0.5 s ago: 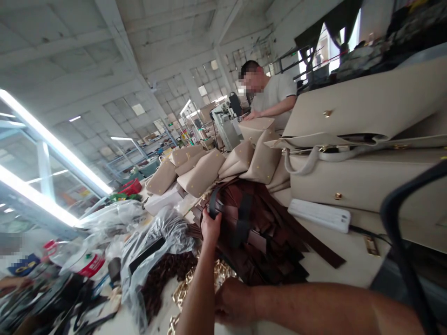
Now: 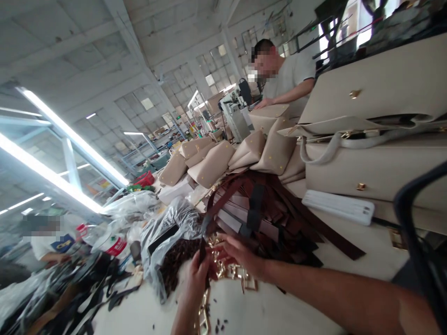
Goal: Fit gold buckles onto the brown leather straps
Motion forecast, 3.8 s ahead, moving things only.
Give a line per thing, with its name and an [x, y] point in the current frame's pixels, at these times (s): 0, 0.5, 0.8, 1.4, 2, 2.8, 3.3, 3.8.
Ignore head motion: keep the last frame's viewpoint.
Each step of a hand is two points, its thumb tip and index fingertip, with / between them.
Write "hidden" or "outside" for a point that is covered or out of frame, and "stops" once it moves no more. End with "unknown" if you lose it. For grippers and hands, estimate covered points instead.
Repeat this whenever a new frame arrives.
brown leather strap: [207, 228] [249, 291] [267, 306] [257, 305] [224, 235] [239, 238] [242, 241] [244, 240]
left hand: [213, 254]/[216, 254] [238, 332]/outside [188, 271]/[196, 272] [193, 283]/[191, 284] [196, 278]/[193, 277] [208, 288]/[207, 272] [213, 294]/[213, 275] [220, 288]/[220, 283]
right hand: [220, 245]/[214, 242] [219, 276]/[220, 278] [225, 301]/[231, 306] [219, 288]/[216, 295] [224, 256]/[214, 264] [217, 298]/[208, 275] [222, 296]/[219, 285] [222, 289]/[225, 284]

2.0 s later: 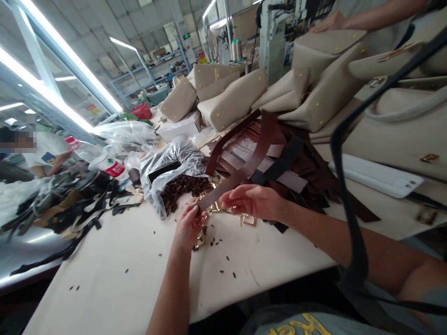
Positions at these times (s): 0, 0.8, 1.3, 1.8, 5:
brown leather strap: [239, 176] [252, 183] [254, 186] [256, 185] [257, 188]
left hand: [200, 206]/[196, 205] [213, 215]/[211, 204] [217, 220]/[217, 207] [223, 217]/[225, 214] [200, 207]/[199, 204]
right hand: [240, 193]/[226, 198] [220, 224]/[213, 206] [223, 224]/[221, 215] [223, 218]/[226, 216] unknown

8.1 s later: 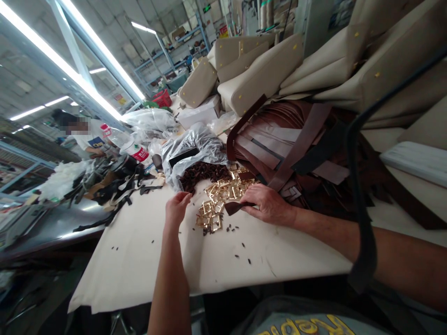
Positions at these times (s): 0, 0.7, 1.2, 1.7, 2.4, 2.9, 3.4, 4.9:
brown leather strap: [279, 179] [277, 180] [277, 181] [276, 181] hidden hidden [279, 181] [242, 196]
gold buckle: hidden hidden hidden hidden [208, 199] [224, 199] [234, 200] [229, 197]
left hand: [192, 195]/[192, 197] [211, 209]/[211, 209] [207, 207]/[207, 208] [204, 203]/[206, 205] [209, 192]/[208, 195] [223, 196]/[220, 198] [235, 201]/[233, 201] [228, 195]/[217, 188]

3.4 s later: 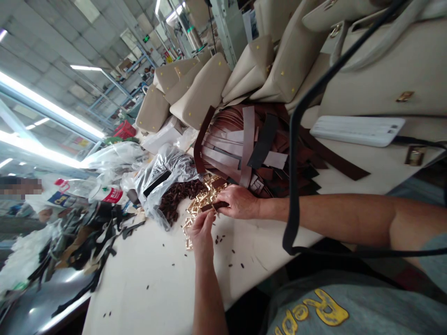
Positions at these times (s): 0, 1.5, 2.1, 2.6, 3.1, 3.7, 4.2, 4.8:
brown leather strap: [245, 178] [218, 203] [219, 205] [211, 209] [210, 213] [211, 212] [213, 219] [225, 230]
gold buckle: [212, 210] [207, 209] [212, 206] [217, 207] [216, 212] [216, 211] [214, 214] [222, 227]
left hand: [212, 212]/[212, 211] [205, 208]/[194, 204] [206, 211]/[201, 208] [210, 209]/[206, 210] [211, 209]/[209, 211] [209, 208]/[209, 210] [212, 215]/[212, 206] [221, 235]/[220, 227]
right hand: [221, 208]/[222, 206] [217, 211]/[213, 200] [220, 211]/[216, 201] [219, 210]/[219, 207] [218, 215]/[222, 212] [218, 212]/[224, 210] stops

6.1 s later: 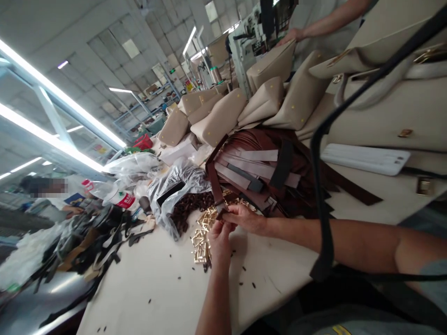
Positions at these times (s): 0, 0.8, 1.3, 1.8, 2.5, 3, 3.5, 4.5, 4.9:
small brown leather keeper loop: hidden hidden hidden [185, 218] [208, 216] [213, 217] [219, 218] [221, 220] [220, 213]
right hand: [221, 217]/[227, 222] [227, 213]/[229, 215] [225, 216]/[229, 218] [226, 222]/[232, 225] [226, 223]/[230, 225] [227, 217]/[231, 219] [228, 220]/[231, 221] [227, 228]/[229, 225] [223, 219]/[228, 224]

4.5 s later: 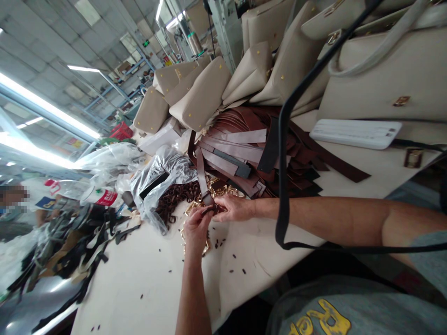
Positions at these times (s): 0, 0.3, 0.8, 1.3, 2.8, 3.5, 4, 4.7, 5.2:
brown leather strap: [207, 199] [207, 197] [200, 196] [200, 197] [193, 194] [184, 200] [189, 196] [185, 200] [184, 202]
left hand: [211, 212]/[212, 208] [207, 207]/[207, 204] [205, 207]/[205, 212] [207, 209]/[203, 199] [210, 209]/[209, 204] [205, 208]/[205, 205] [207, 208]/[210, 205] [199, 208]/[202, 207] [208, 207]/[206, 203]
right hand: [215, 217]/[217, 214] [211, 209]/[216, 213] unknown

